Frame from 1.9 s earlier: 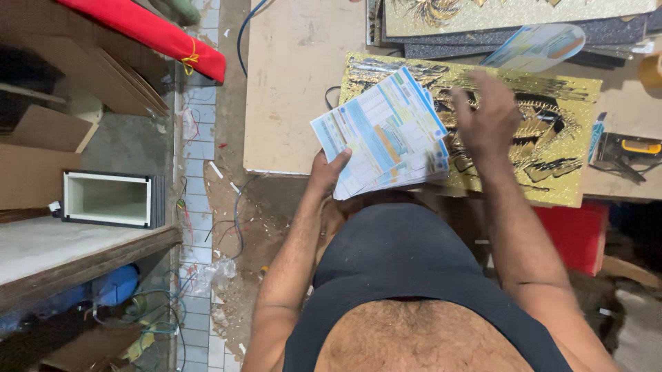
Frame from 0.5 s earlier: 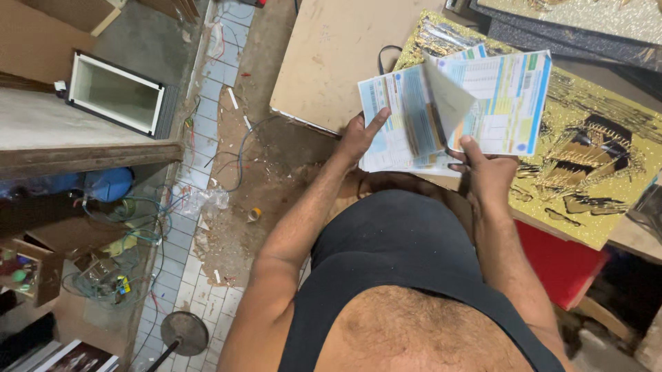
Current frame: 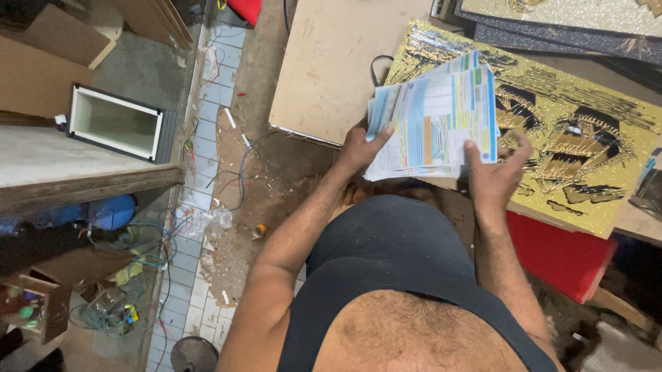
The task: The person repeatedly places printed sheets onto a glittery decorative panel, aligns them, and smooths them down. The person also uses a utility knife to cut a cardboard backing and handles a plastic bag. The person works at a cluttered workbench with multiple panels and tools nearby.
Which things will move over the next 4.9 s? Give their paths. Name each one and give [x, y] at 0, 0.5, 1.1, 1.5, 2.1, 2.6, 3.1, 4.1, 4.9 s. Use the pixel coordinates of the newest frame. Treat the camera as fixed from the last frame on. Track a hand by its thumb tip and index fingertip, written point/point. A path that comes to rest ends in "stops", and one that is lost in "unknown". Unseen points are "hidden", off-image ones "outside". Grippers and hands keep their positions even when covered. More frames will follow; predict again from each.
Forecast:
stack of printed sheets: [432, 119] [471, 132] [478, 123] [462, 122] [457, 130] [436, 145] [437, 132] [320, 76] [300, 99]
yellow-gold glitter panel with huts: [528, 126] [528, 126] [528, 126] [528, 126] [528, 126] [528, 126] [528, 126] [563, 113] outside
pale glitter panel with tree and mountains: hidden hidden hidden hidden hidden hidden hidden [485, 181] [510, 132]
left hand: [392, 131]/[390, 120] [411, 129]/[409, 104] [410, 118]/[408, 94] [403, 124]/[405, 94] [398, 118]/[401, 96] [394, 129]/[396, 115] [384, 126]/[386, 116] [290, 113]/[283, 89] [275, 135]/[267, 116]
right hand: [468, 145]/[506, 134] [517, 145]/[544, 138] [502, 143]/[524, 133] [503, 154]/[553, 139] [491, 150]/[506, 140] [482, 154]/[480, 147] [483, 151]/[485, 144] [558, 177]/[545, 182] [403, 176]/[402, 134]

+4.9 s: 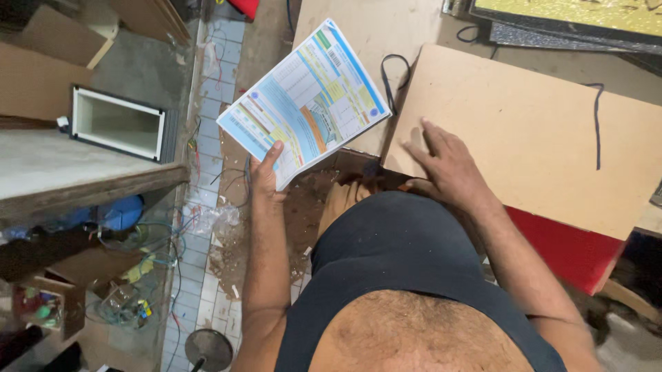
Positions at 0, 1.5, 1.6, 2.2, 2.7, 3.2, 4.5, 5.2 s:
stack of printed sheets: [305, 105] [346, 102] [342, 100] [339, 100] [321, 118] [334, 128] [413, 137] [409, 140]
pale glitter panel with tree and mountains: [522, 139] hidden [568, 137] [537, 150] stops
blue and white printed sheet: hidden hidden [483, 132] [464, 135] [466, 129] [483, 114] [418, 136] hidden
blue and white printed sheet: hidden hidden [638, 150] [591, 172] [591, 172] [591, 172] [592, 170] [489, 156]
left hand: [281, 143]/[272, 123] [313, 137]/[311, 117] [310, 137]/[308, 117] [306, 136]/[301, 114] [294, 151]/[286, 130] [307, 155]/[301, 136] [373, 145]/[374, 133] [390, 134]/[394, 130]

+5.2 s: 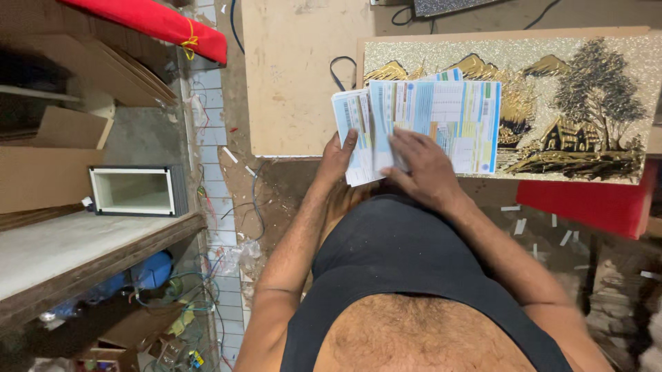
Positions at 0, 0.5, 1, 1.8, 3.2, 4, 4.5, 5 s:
stack of printed sheets: [378, 132] [407, 118] [427, 123] [426, 135] [286, 135] [276, 130] [288, 122] [306, 119]
pale glitter panel with huts and palm: hidden hidden hidden [359, 91] [359, 91] [496, 102] [538, 104] [563, 106]
blue and white printed sheet: [437, 127] [415, 115] hidden hidden hidden hidden hidden hidden
left hand: [356, 133]/[362, 127] [369, 141]/[363, 131] [374, 144]/[372, 125] [380, 137]/[381, 120] [270, 176]/[256, 155] [261, 172]/[250, 153] [273, 163]/[261, 143] [286, 158]/[276, 138]
right hand: [391, 168]/[397, 138] [388, 184]/[378, 156] [478, 131]/[499, 102] [459, 142]/[463, 134] [474, 115]/[491, 58] [456, 142]/[454, 125] unknown

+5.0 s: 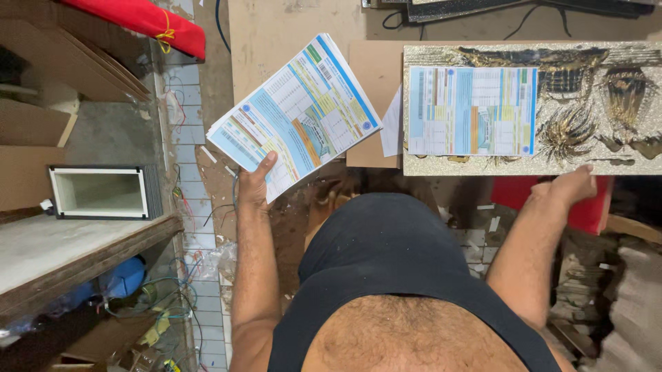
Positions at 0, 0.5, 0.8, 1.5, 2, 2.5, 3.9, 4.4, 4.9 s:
stack of printed sheets: [295, 117] [336, 123] [355, 133] [371, 142] [375, 142] [348, 148] [296, 122] [291, 139] [349, 134]
pale glitter panel with huts and palm: [538, 109] [529, 108] [529, 108] [529, 108] [529, 108] [529, 108] [548, 101] outside hidden
blue and white printed sheet: [473, 111] [473, 113] [477, 114] [470, 111] [474, 106] [433, 113] [299, 120] hidden hidden
printed sheet with folded corner: [392, 124] [392, 124] [392, 124] [392, 124] [392, 124] [392, 124] [392, 124] [445, 103] [495, 108]
left hand: [274, 156]/[263, 135] [308, 154]/[303, 140] [325, 156]/[323, 146] [343, 160]/[340, 150] [344, 157]/[342, 149] [338, 151]/[339, 145] [261, 151]/[256, 132] [263, 168]/[255, 150] [316, 153]/[314, 144]
right hand: [602, 156]/[597, 163] [499, 122]/[537, 124] [506, 123]/[542, 123] [505, 122]/[533, 128] [526, 121]/[539, 134] [465, 126]/[469, 116] [639, 152]/[623, 144] [499, 95]/[528, 92] [530, 109]/[544, 95]

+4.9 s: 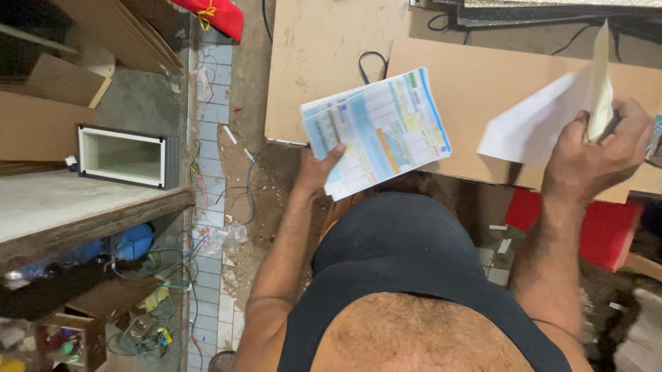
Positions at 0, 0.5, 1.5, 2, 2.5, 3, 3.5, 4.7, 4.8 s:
stack of printed sheets: [376, 132] [429, 128] [428, 134] [435, 135] [497, 122] [508, 126] [506, 145] [523, 121] [535, 125]
printed sheet with folded corner: [553, 112] [441, 139] [426, 136] [432, 135] hidden hidden hidden hidden hidden
left hand: [342, 147]/[340, 138] [394, 138]/[391, 133] [390, 141]/[391, 137] [392, 142]/[392, 133] [432, 133]/[435, 114] [449, 134]/[446, 121] [458, 148]/[453, 136] [493, 136]/[482, 116] [500, 138]/[492, 117]
right hand: [567, 129]/[585, 117] [400, 172]/[401, 145] [493, 113]/[492, 126] [494, 110]/[516, 97] [556, 135]/[551, 132] [556, 138]/[560, 126] [544, 146]/[549, 135] [567, 162]/[568, 126] [555, 172]/[545, 142]

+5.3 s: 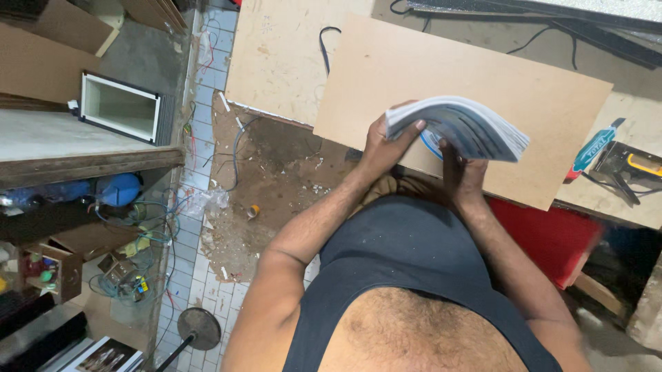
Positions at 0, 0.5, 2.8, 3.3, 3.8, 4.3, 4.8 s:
stack of printed sheets: [455, 127] [438, 89] [270, 48] [293, 44] [296, 53] [292, 62] [338, 108]
pale glitter panel with river landscape: [463, 103] [463, 103] [563, 113] [509, 106] [469, 110] stops
blue and white printed sheet: hidden hidden [538, 135] [449, 90] [410, 95] [425, 99] [401, 87]
left hand: [422, 124]/[421, 105] [416, 119]/[416, 108] [236, 83]/[243, 65] [255, 75]/[262, 60] [261, 81]/[265, 65] [253, 90]/[259, 77] [330, 112]/[336, 106]
right hand: [445, 140]/[446, 133] [464, 136]/[473, 126] [571, 197]/[586, 184] [528, 162]/[547, 149] [403, 143]/[433, 123] [393, 124]/[391, 97] [386, 119]/[371, 99]

